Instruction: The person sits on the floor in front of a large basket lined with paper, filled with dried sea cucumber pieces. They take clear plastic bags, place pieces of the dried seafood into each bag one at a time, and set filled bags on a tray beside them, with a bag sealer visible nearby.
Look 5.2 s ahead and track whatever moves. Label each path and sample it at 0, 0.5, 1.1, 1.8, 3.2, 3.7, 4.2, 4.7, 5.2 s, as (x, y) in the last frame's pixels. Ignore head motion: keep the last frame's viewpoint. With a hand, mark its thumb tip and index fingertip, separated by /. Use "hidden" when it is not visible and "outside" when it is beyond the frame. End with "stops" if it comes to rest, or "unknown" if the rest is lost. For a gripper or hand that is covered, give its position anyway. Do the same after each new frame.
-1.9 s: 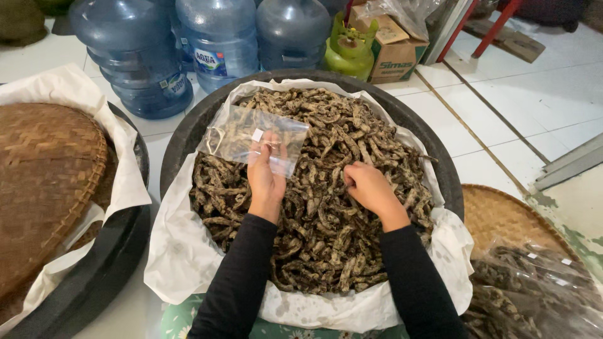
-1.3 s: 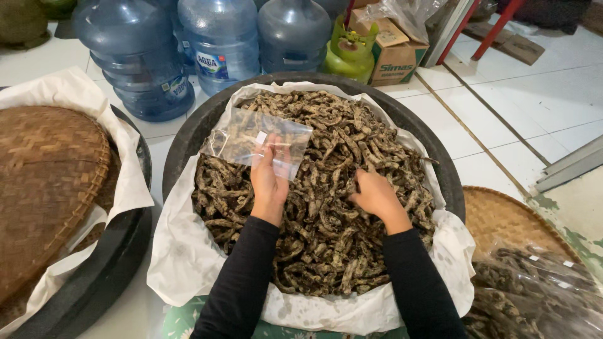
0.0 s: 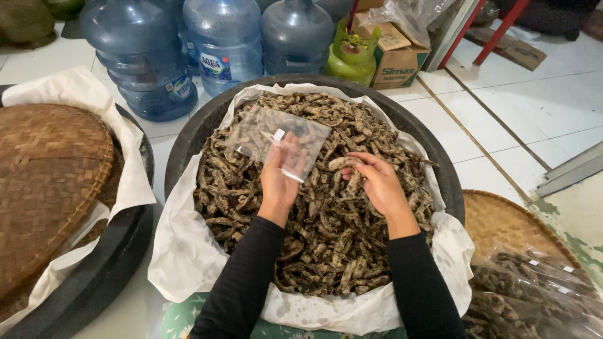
clear plastic bag with white label: (278, 141) (271, 145) (287, 144) (291, 141) (326, 146) (309, 160) (277, 148) (284, 153) (304, 163)
curved dried sea cucumber piece: (345, 163) (343, 150) (324, 152) hidden hidden hidden hidden hidden hidden
small dried sea cucumber piece: hidden hidden hidden hidden hidden hidden (377, 160) (347, 171) hidden
left hand: (273, 149)/(280, 138) (282, 148)/(280, 146) (300, 151)/(296, 148) (288, 146)/(294, 143) (328, 169)/(340, 164) (302, 147)/(313, 143) (254, 144)/(259, 133) (257, 154)/(263, 143) (287, 161)/(299, 150)
right hand: (358, 164)/(348, 155) (355, 167)/(357, 156) (338, 171)/(340, 156) (344, 166)/(344, 156) (325, 182)/(329, 144) (308, 194)/(305, 167) (375, 164)/(379, 152) (353, 175)/(353, 168) (331, 178)/(326, 164)

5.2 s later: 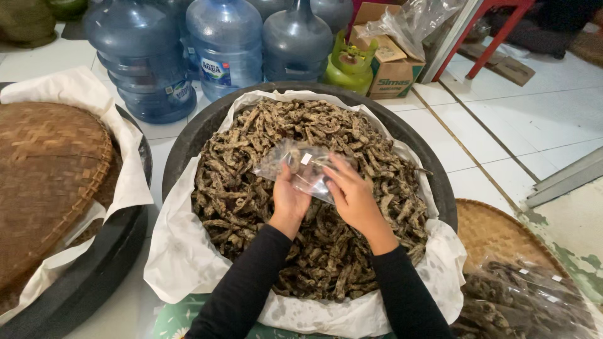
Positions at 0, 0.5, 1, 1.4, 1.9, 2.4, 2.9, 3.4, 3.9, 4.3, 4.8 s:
clear plastic bag with white label: (301, 168) (295, 152) (297, 155) (313, 170) (289, 155) (289, 156) (314, 171) (289, 152) (285, 151) (295, 153) (303, 151)
pale dried sea cucumber piece: hidden (373, 166) (370, 153) (335, 164) (303, 144) (304, 145) hidden hidden hidden hidden hidden
dark dried sea cucumber pieces: hidden hidden hidden hidden hidden hidden hidden hidden hidden (352, 196) (344, 138)
left hand: (285, 166)/(296, 155) (264, 158)/(282, 145) (264, 157)/(281, 143) (293, 165)/(313, 156) (254, 156)/(273, 141) (258, 157)/(276, 142) (284, 166)/(307, 152) (253, 157)/(281, 141) (250, 160)/(277, 146) (259, 161)/(280, 150) (261, 162)/(291, 142)
right hand: (328, 183)/(323, 169) (369, 172)/(381, 155) (388, 166)/(389, 160) (346, 176)/(352, 168) (333, 221)/(340, 197) (368, 172)/(371, 166) (368, 171)/(368, 165) (339, 213)/(340, 189) (325, 241)/(318, 198) (351, 203)/(347, 186) (337, 141)/(348, 122)

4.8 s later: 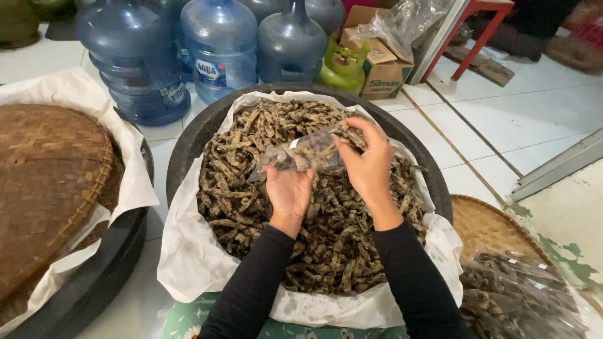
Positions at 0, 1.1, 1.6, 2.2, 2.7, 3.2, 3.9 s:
clear plastic bag with white label: (303, 151) (284, 140) (284, 144) (290, 150) (280, 148) (291, 148) (293, 152)
dark dried sea cucumber pieces: (347, 137) (311, 122) (289, 142) hidden hidden hidden hidden
slender dried sea cucumber piece: hidden hidden hidden hidden (314, 167) (324, 147) (332, 136)
left hand: (263, 163)/(292, 142) (242, 159)/(272, 133) (252, 150)/(264, 135) (253, 153)/(265, 133) (237, 161)/(253, 139) (251, 156)/(267, 139) (254, 158)/(268, 138)
right hand: (340, 140)/(350, 121) (307, 128)/(309, 114) (310, 154)/(302, 142) (308, 163)/(302, 155) (325, 173)/(324, 160) (319, 163)/(323, 142) (330, 164)/(330, 149)

